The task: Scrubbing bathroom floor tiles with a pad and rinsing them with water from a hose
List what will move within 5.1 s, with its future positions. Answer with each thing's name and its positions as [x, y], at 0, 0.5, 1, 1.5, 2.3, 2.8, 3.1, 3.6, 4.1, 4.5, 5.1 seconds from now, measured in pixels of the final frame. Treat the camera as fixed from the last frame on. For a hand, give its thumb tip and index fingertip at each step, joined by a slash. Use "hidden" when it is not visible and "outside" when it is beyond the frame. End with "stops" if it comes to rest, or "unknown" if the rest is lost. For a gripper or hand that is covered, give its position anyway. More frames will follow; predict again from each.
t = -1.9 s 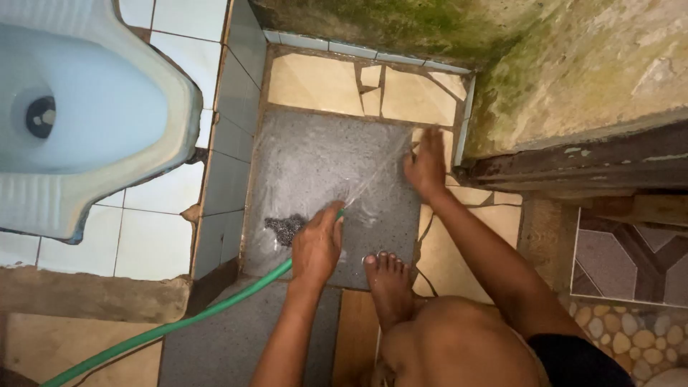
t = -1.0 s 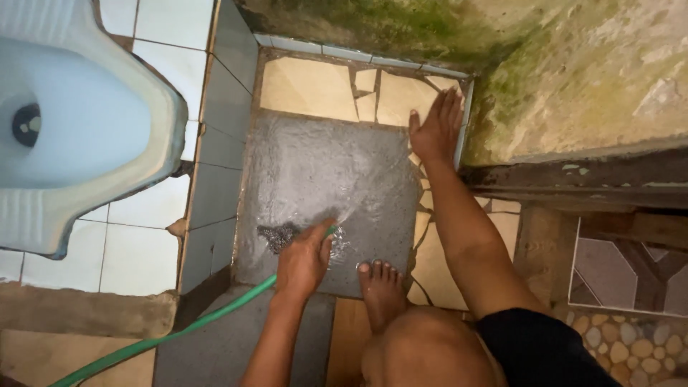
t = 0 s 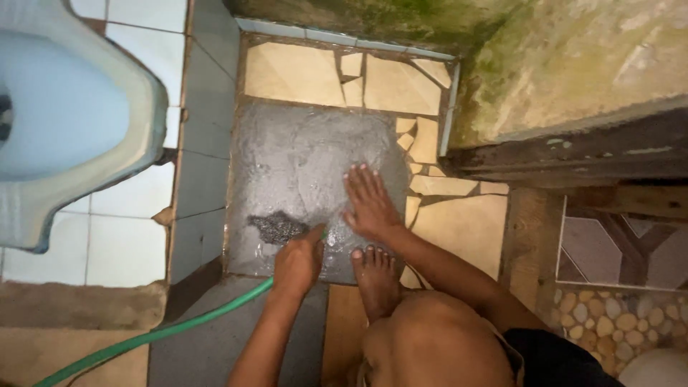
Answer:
green water hose: [183, 325] [116, 370] outside outside outside outside outside outside outside [85, 378] [116, 366]
left hand: [321, 247]/[326, 230] [279, 252]/[278, 235] [245, 304]/[248, 288] [207, 347]/[213, 327] [216, 279]/[224, 256] [204, 259]/[204, 251] [218, 280]/[225, 260] [225, 274]/[231, 255] [238, 234]/[243, 207] [280, 230]/[284, 205] [305, 221]/[313, 206]
right hand: [340, 214]/[345, 178] [300, 233]/[287, 211] [289, 278]/[269, 263] [298, 254]/[267, 246] [275, 188]/[263, 167] [247, 173]/[225, 156] [249, 203]/[232, 192] [245, 244]/[248, 233] [322, 205]/[319, 200] [316, 209]/[311, 201] [304, 207]/[305, 205]

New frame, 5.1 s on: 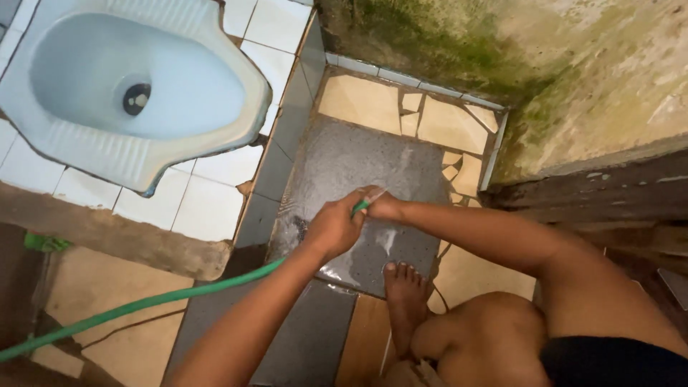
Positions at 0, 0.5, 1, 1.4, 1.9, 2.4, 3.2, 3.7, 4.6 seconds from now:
green water hose: [188, 292] [199, 286] [197, 288] [189, 291] [175, 299] [176, 299] [178, 295] [178, 297] [148, 315]
steel wool scouring pad: [300, 228] [300, 228] [300, 228] [300, 228] [300, 228] [300, 228] [300, 228] [306, 223] [316, 215]
left hand: [361, 208]/[368, 199] [371, 215]/[375, 211] [367, 216]/[373, 206] [345, 187]/[347, 173] [308, 179]/[308, 167] [338, 202]/[343, 190] [353, 220]/[360, 209] [338, 206]/[340, 194] [279, 162]/[271, 148]
right hand: [350, 211]/[350, 210] [354, 225]/[354, 222] [361, 228]/[364, 226] [354, 228]/[361, 226] [356, 225]/[359, 221] [356, 224]/[361, 221] [355, 183]/[363, 200] [357, 185]/[356, 199] [329, 232]/[313, 234]

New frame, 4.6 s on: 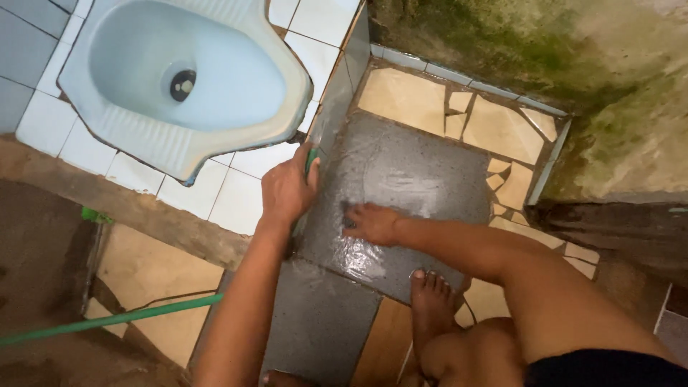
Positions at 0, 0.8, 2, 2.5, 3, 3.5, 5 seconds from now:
green water hose: [183, 305] [198, 292] [206, 298] [248, 294] [238, 297] [230, 296] [243, 284]
steel wool scouring pad: [348, 215] [387, 123] [421, 145] [430, 211] [441, 191] [458, 129] [511, 148]
left hand: [316, 163]/[309, 148] [311, 172]/[311, 147] [340, 204]/[350, 182] [373, 210]/[381, 190] [361, 181]/[368, 159] [371, 194]/[382, 174] [399, 231]/[411, 212]
right hand: [359, 233]/[343, 233] [412, 169]/[402, 154] [414, 174]/[407, 165] [394, 217]/[383, 212] [382, 198]/[387, 190] [424, 150]/[416, 139] [480, 177]/[488, 156]

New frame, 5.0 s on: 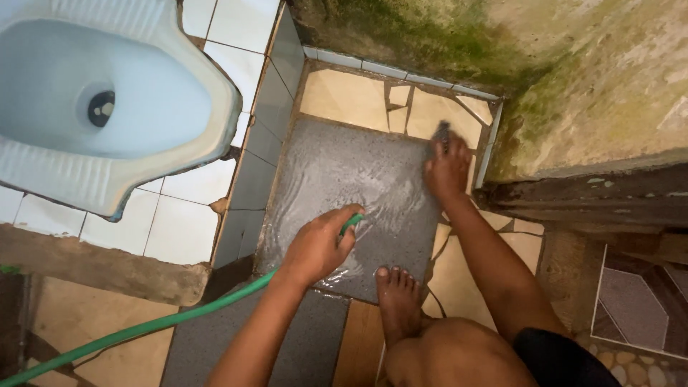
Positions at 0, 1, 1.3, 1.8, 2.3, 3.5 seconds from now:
green water hose: [188, 314] [216, 301] [225, 295] [227, 293] [235, 289] [204, 293]
steel wool scouring pad: [442, 134] [401, 154] [462, 125] [479, 111] [421, 130] [429, 95]
left hand: [352, 230]/[362, 209] [356, 229]/[370, 208] [360, 231]/[374, 211] [359, 225]/[374, 204] [354, 213]/[368, 194] [302, 182]/[305, 160]
right hand: [430, 164]/[435, 142] [399, 177]/[399, 173] [446, 152]/[451, 137] [461, 126]/[464, 117] [405, 163]/[415, 150] [427, 135]/[429, 113]

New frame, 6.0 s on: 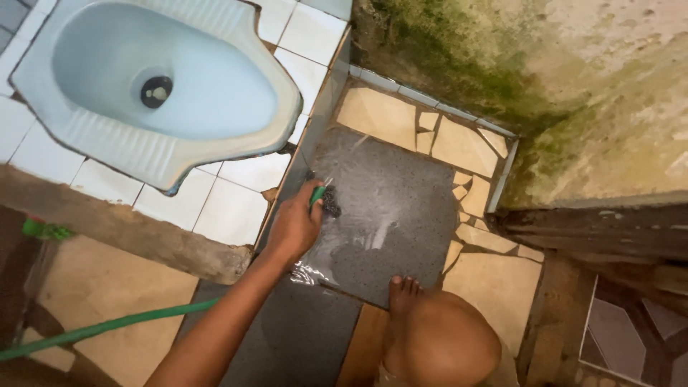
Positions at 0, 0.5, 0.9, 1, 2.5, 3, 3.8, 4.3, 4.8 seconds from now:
green water hose: [183, 310] [185, 311] [178, 312] [178, 312] [107, 328] [64, 341] [68, 328] [95, 349] outside
steel wool scouring pad: [330, 201] [330, 201] [330, 201] [330, 201] [330, 201] [330, 201] [314, 197] [305, 195] [294, 224]
left hand: [318, 203]/[324, 184] [308, 196]/[310, 176] [303, 197]/[306, 177] [302, 198]/[305, 175] [318, 250]/[324, 231] [288, 307]/[293, 303] [216, 366]/[215, 363] outside outside

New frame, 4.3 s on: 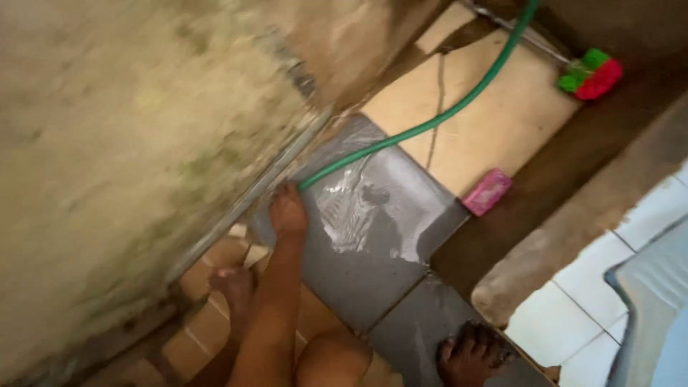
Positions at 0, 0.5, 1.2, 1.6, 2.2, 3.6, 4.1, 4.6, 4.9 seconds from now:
green water hose: [441, 118] [385, 135] [335, 159] [335, 159] [335, 159] [394, 193] [386, 229] [378, 223] [369, 228]
steel wool scouring pad: [489, 342] [478, 351] [399, 309] [358, 286] [250, 268] [258, 267] stops
left hand: [292, 195]/[291, 186] [262, 228]/[260, 209] [259, 285]/[244, 256] [261, 266]/[242, 239] [253, 268]/[243, 250] [270, 252]/[282, 243] [303, 258]/[316, 258] [287, 271]/[300, 276] [302, 264]/[302, 260]
right hand: [451, 338]/[471, 326] [435, 347]/[458, 331] [431, 364]/[434, 340] [356, 310]/[343, 274] [259, 281]/[246, 261] [296, 257]/[285, 248] [333, 291]/[326, 281] [325, 283]/[314, 275] [312, 282]/[305, 271]

